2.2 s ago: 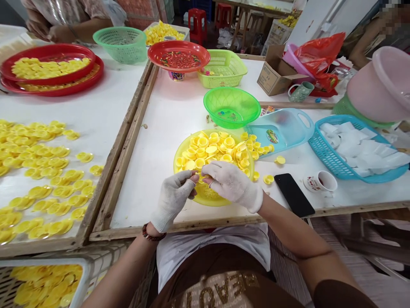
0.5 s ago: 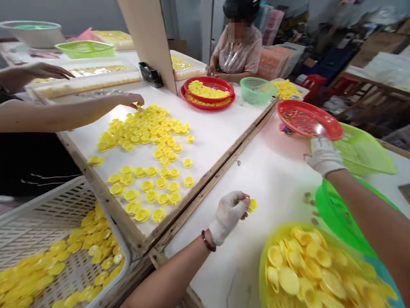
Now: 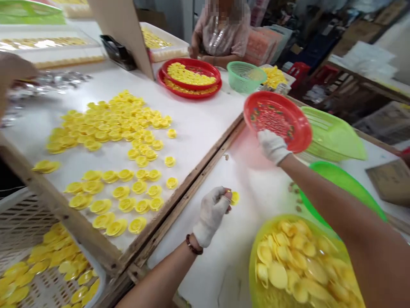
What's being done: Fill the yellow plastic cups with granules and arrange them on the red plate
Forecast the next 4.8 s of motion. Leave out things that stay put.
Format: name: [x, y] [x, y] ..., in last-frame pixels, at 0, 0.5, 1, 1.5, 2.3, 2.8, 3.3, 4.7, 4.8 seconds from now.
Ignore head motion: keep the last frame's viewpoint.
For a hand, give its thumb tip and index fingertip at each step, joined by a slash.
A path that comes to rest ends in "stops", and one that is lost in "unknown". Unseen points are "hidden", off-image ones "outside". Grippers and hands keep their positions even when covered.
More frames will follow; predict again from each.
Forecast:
red patterned plate: [277, 122] [237, 176] [243, 198] [240, 185] outside outside [230, 189] [225, 180] [225, 180]
small yellow plastic cup: [234, 198] [192, 211] [199, 241] [197, 249] [198, 244] [202, 243] [206, 253] [238, 208] [238, 208]
left hand: [232, 192]/[232, 193] [190, 227]/[189, 220] [201, 276]/[200, 258] [200, 272]/[197, 255] [211, 273]/[206, 255] [208, 278]/[204, 256] [210, 297]/[202, 277] [241, 284]/[237, 289] [239, 291]/[238, 298]
right hand: [264, 140]/[262, 138] [211, 217]/[209, 202] [294, 189]/[290, 182] [274, 164]/[271, 163] outside [395, 218]/[391, 208] [267, 176]/[267, 180] outside [290, 281]/[277, 276]

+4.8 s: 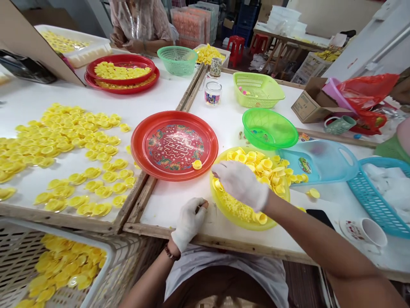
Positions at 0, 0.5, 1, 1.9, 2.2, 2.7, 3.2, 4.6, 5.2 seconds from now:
small yellow plastic cup: hidden hidden hidden [235, 194] [236, 193] [245, 195] [255, 196] [256, 195] hidden
left hand: [205, 203]/[206, 208] [203, 202]/[205, 203] [257, 212]/[253, 207] [233, 195]/[226, 192] [236, 194]/[230, 189] [257, 198]/[251, 205] [256, 195]/[249, 198] [254, 192]/[247, 198] unknown
right hand: [220, 174]/[216, 178] [234, 167]/[227, 167] [264, 207]/[264, 210] [239, 203]/[241, 195] [238, 194]/[240, 196] [282, 169]/[272, 183] [294, 168]/[279, 180] [291, 168]/[280, 177] [265, 181]/[263, 186]

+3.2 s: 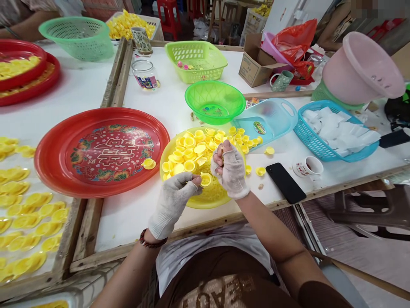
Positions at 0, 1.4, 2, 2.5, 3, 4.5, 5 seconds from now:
small yellow plastic cup: [205, 180] [205, 179] hidden hidden [138, 172] stops
right hand: [227, 139]/[221, 155] [225, 140]/[221, 152] [209, 161]/[211, 166] [197, 183]/[198, 183] [190, 186]/[199, 189] [229, 141]/[220, 157] [221, 147]/[219, 158]

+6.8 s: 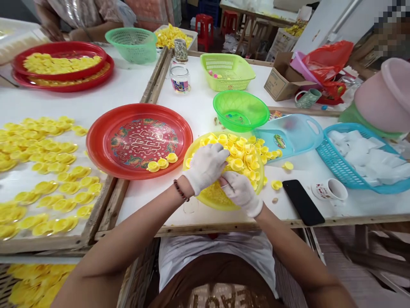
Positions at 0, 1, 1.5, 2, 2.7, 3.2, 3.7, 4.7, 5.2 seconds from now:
small yellow plastic cup: hidden [227, 180] [192, 165] [141, 169] stops
small yellow plastic cup: hidden hidden hidden hidden hidden [230, 179] [232, 178] [228, 172] [223, 169]
left hand: [231, 158]/[228, 152] [223, 180]/[225, 177] [191, 165]/[189, 163] [140, 163]/[139, 167] [241, 154]/[236, 153] [228, 176]/[225, 185] [230, 174]/[224, 183] [226, 170]/[223, 173] [218, 165]/[218, 172]
right hand: [216, 181]/[221, 186] [250, 147]/[240, 158] [232, 160]/[232, 169] [212, 194]/[218, 191] [223, 179]/[227, 187] [249, 145]/[240, 160] [254, 144]/[244, 161] [245, 148]/[242, 160] [227, 164]/[223, 166]

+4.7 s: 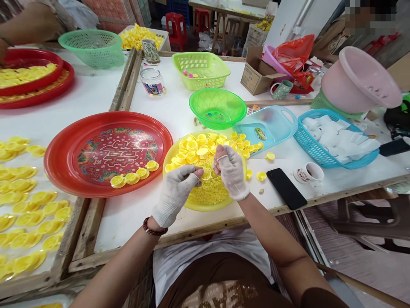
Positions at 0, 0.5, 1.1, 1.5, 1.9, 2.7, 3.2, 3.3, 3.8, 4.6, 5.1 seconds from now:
small yellow plastic cup: [206, 174] [200, 172] [199, 173] [142, 179] [101, 183] stops
small yellow plastic cup: hidden hidden hidden hidden hidden hidden [210, 176] [210, 176] [213, 174] [84, 177] [86, 178]
left hand: [203, 172]/[202, 176] [195, 168]/[197, 175] [198, 168]/[198, 174] unknown
right hand: [218, 147]/[219, 160] [204, 166]/[201, 169] [205, 170]/[202, 168] [210, 174]/[205, 173] [203, 181]/[199, 176] [212, 155]/[213, 167] [231, 134]/[222, 150] [232, 135]/[222, 152] [238, 133]/[228, 151] [214, 155]/[215, 169] [195, 191]/[198, 185]

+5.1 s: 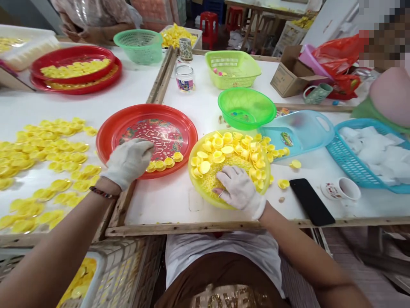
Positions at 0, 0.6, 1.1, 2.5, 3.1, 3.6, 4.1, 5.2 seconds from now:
small yellow plastic cup: hidden [229, 154] [248, 173] [121, 155] [128, 153] stops
small yellow plastic cup: hidden hidden hidden hidden hidden [235, 167] [237, 169] [225, 155]
left hand: [154, 150]/[155, 155] [219, 152]/[215, 155] [238, 166]/[233, 174] [119, 149]/[118, 151] [229, 149]/[229, 151] [230, 168]/[234, 163] [234, 167]/[236, 165] [226, 154]/[222, 156]
right hand: [218, 185]/[221, 180] [239, 157]/[244, 171] [269, 136]/[254, 153] [218, 191]/[221, 181] [226, 171]/[234, 181] [261, 133]/[249, 150] [264, 132]/[251, 148] [236, 156]/[235, 152]

